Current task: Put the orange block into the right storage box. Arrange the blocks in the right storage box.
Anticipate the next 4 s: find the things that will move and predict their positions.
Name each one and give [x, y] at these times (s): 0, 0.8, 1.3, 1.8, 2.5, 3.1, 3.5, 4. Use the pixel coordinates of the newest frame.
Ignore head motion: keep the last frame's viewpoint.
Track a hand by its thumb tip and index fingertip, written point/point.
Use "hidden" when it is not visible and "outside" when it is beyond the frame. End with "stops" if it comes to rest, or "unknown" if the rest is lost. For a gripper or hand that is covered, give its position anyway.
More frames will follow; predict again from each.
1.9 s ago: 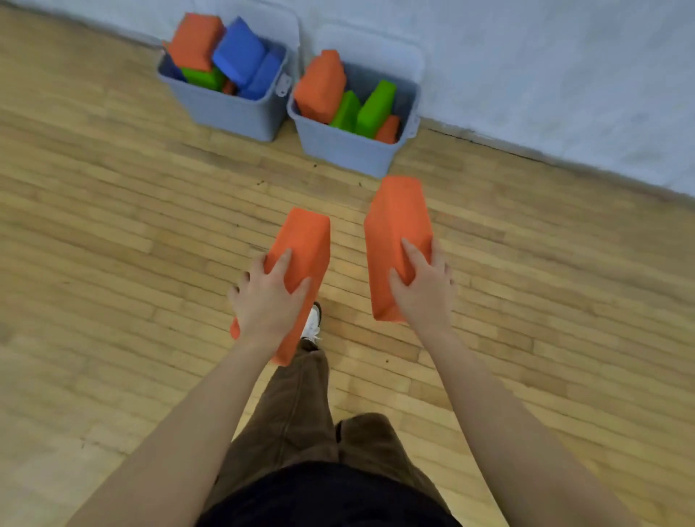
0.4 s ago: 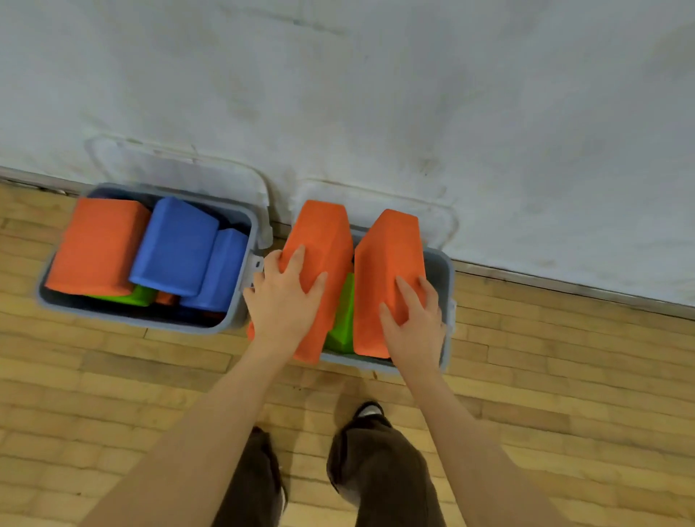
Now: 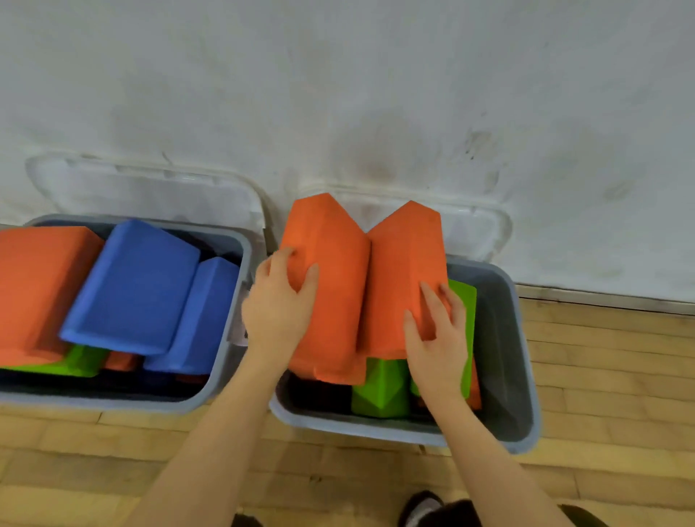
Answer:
orange foam block: [324, 277] [302, 312] [248, 283] [232, 260] [254, 308] stops
orange foam block: [405, 277] [372, 334] [335, 316] [297, 292] [306, 301] [195, 281] [201, 297] [196, 294]
orange foam block: [342, 372] [342, 372] [342, 372] [342, 372] [342, 372] [342, 372] [336, 335] [330, 336]
left hand: [315, 262]/[293, 245] [324, 366]/[314, 288] [279, 315]/[236, 263] [274, 280]/[244, 257] [321, 298]/[303, 258] [252, 270]/[221, 237] [273, 296]/[217, 258] [264, 294]/[213, 259]
right hand: [411, 309]/[425, 279] [377, 328]/[395, 297] [366, 307]/[394, 270] [346, 281]/[360, 252] [347, 292]/[353, 265] [280, 273]/[288, 237] [307, 314]/[320, 298] [294, 326]/[304, 308]

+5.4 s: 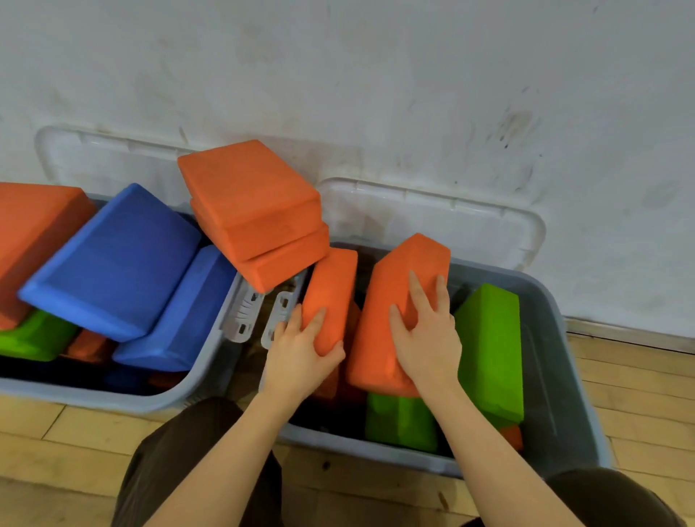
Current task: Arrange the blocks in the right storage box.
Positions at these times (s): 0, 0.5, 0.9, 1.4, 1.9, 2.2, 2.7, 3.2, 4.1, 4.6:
orange foam block: [328, 310] [378, 241] [386, 92] [270, 155] [277, 164] [257, 168] [268, 176] stops
orange foam block: [397, 315] [462, 256] [491, 114] [362, 157] [378, 186] [363, 163] [365, 110] [239, 81] [239, 131] [239, 131]
green foam block: [402, 415] [402, 415] [402, 415] [402, 415] [402, 415] [402, 415] [402, 415] [402, 415] [402, 415] [410, 371]
left hand: [343, 342]/[323, 302] [389, 278]/[375, 253] [371, 145]/[363, 109] [268, 183]/[245, 127] [264, 206]/[236, 152] [248, 195]/[229, 153] [317, 234]/[300, 103] [230, 134]/[206, 83] [344, 301]/[350, 272] [394, 369]/[387, 331]
right hand: [393, 305]/[413, 267] [443, 252]/[481, 208] [487, 107]/[562, 39] [366, 147]/[411, 98] [382, 175]/[429, 126] [372, 150]/[421, 93] [408, 85]/[470, 19] [258, 128]/[265, 86] [375, 310]/[376, 296] [408, 365]/[412, 339]

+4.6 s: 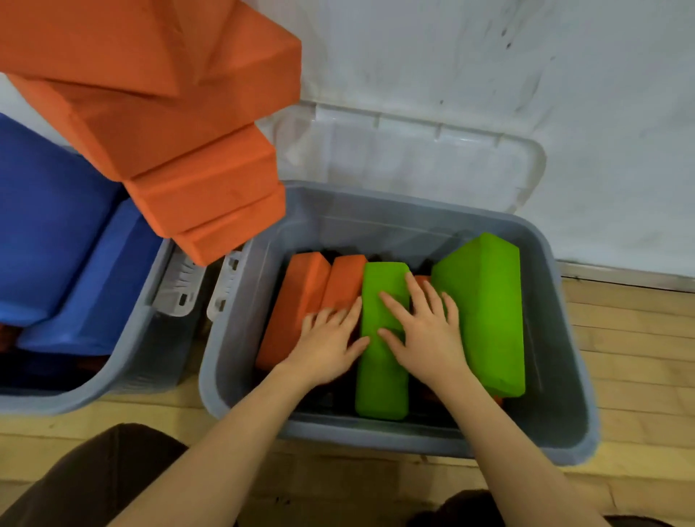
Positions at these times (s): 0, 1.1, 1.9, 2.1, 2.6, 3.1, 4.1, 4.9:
orange foam block: [291, 310] [291, 310] [291, 310] [291, 310] [291, 310] [295, 319] [318, 309] [308, 325]
orange foam block: [341, 293] [341, 293] [341, 293] [341, 293] [341, 293] [346, 324] [360, 308] [357, 324]
green foam block: [383, 339] [530, 224] [529, 231] [554, 216] [543, 215] [533, 219] stops
left hand: [367, 335]/[359, 292] [497, 251]/[517, 216] [504, 253]/[479, 224] [523, 239]/[507, 207] [494, 229]/[482, 194] [328, 293]/[321, 271] [334, 329]/[333, 296] [338, 287]/[311, 258]
right hand: [382, 331]/[387, 300] [519, 232]/[587, 200] [548, 258]/[588, 233] [564, 256]/[603, 241] [554, 256]/[586, 230] [369, 286]/[371, 257] [352, 339]/[350, 306] [364, 290]/[367, 270]

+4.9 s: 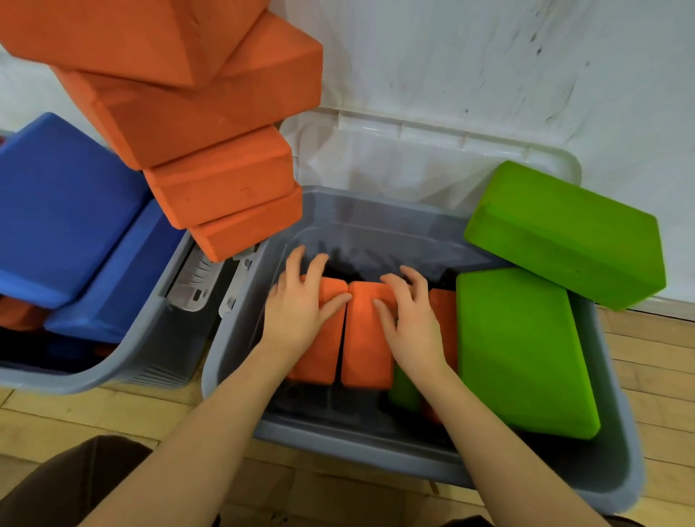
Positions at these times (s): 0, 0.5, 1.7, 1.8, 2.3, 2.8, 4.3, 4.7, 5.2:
orange foam block: [318, 331] [320, 278] [308, 264] [315, 268] stops
orange foam block: [369, 335] [368, 283] [362, 269] stops
green foam block: [565, 234] [565, 234] [565, 234] [565, 234] [565, 234] [565, 234] [562, 238] [580, 223] [558, 314]
green foam block: [525, 352] [525, 352] [525, 352] [525, 352] [515, 345] [523, 347] [425, 285] [444, 275] [481, 327]
left hand: [349, 292]/[325, 262] [344, 326]/[328, 264] [345, 301]/[338, 256] [369, 303]/[368, 264] [504, 415]/[503, 344] [514, 405]/[501, 349] [444, 280]/[423, 261] [467, 248]/[427, 226] [515, 326]/[484, 280]
right hand: [377, 298]/[381, 277] [353, 325]/[366, 283] [371, 305]/[388, 272] [403, 307]/[420, 279] [533, 369]/[571, 337] [533, 407]/[553, 335] [477, 252]/[482, 206] [530, 230]/[561, 174] [527, 343]/[562, 277]

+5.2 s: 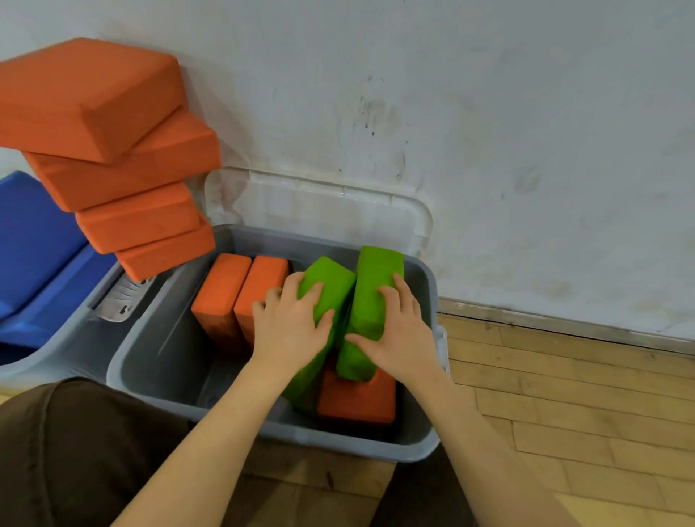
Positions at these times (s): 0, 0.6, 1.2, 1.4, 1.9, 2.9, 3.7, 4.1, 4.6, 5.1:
orange foam block: [261, 293] [261, 293] [261, 293] [261, 293] [261, 293] [261, 293] [265, 273] [269, 272] [270, 276] [276, 275]
green foam block: [370, 310] [354, 295] [204, 314] [198, 327] [219, 337] [236, 359] stops
green foam block: [317, 321] [291, 321] [122, 307] [119, 318] [151, 329] [165, 331] [179, 338] [185, 340] [195, 348] [202, 354]
left hand: [332, 316]/[320, 287] [308, 321]/[301, 292] [164, 295]/[159, 265] [158, 307]/[155, 284] [175, 339]/[173, 315] [206, 309]/[197, 273] [208, 318]/[206, 288] [212, 324]/[208, 297] [215, 318]/[211, 297] [222, 328]/[218, 303]
right hand: [349, 332]/[378, 284] [327, 327]/[342, 273] [176, 322]/[208, 259] [171, 341]/[196, 280] [194, 375]/[207, 321] [237, 299]/[239, 283] [235, 298]/[230, 284] [229, 283]/[232, 263] [234, 288]/[235, 272] [242, 290]/[240, 272]

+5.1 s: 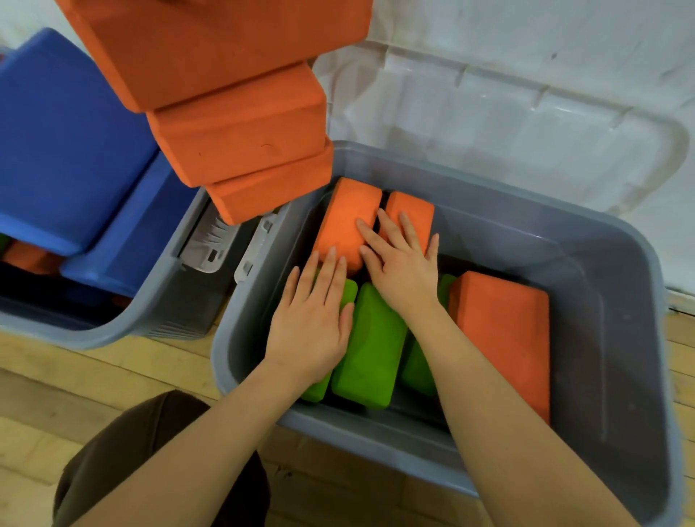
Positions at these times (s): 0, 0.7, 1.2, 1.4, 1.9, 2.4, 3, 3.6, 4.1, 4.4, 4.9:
orange foam block: [406, 226] [396, 229] [395, 239] stops
orange foam block: [502, 342] [502, 342] [502, 342] [494, 348] [500, 324] [500, 323] [481, 306] [483, 241] [455, 252] [444, 249] [440, 251]
green foam block: [324, 339] [314, 332] stops
green foam block: [421, 359] [421, 359] [421, 359] [421, 359] [421, 359] [421, 359] [421, 359] [421, 359] [451, 351] [446, 347] [446, 353]
left hand: [346, 303]/[335, 263] [335, 289]/[334, 251] [433, 304]/[423, 268] [476, 357]/[481, 312] [466, 371]/[470, 324] [498, 365]/[481, 317] [466, 365]/[487, 268] [499, 288]/[480, 240] [478, 305]/[457, 257] [467, 293]/[446, 250] [463, 296]/[444, 252]
right hand: [363, 245]/[359, 217] [360, 238]/[359, 221] [477, 299]/[474, 274] [487, 381]/[493, 332] [487, 388]/[493, 333] [513, 364]/[514, 324] [497, 373]/[545, 295] [504, 316]/[549, 276] [469, 321]/[496, 294] [457, 319]/[497, 292] [481, 320]/[520, 293]

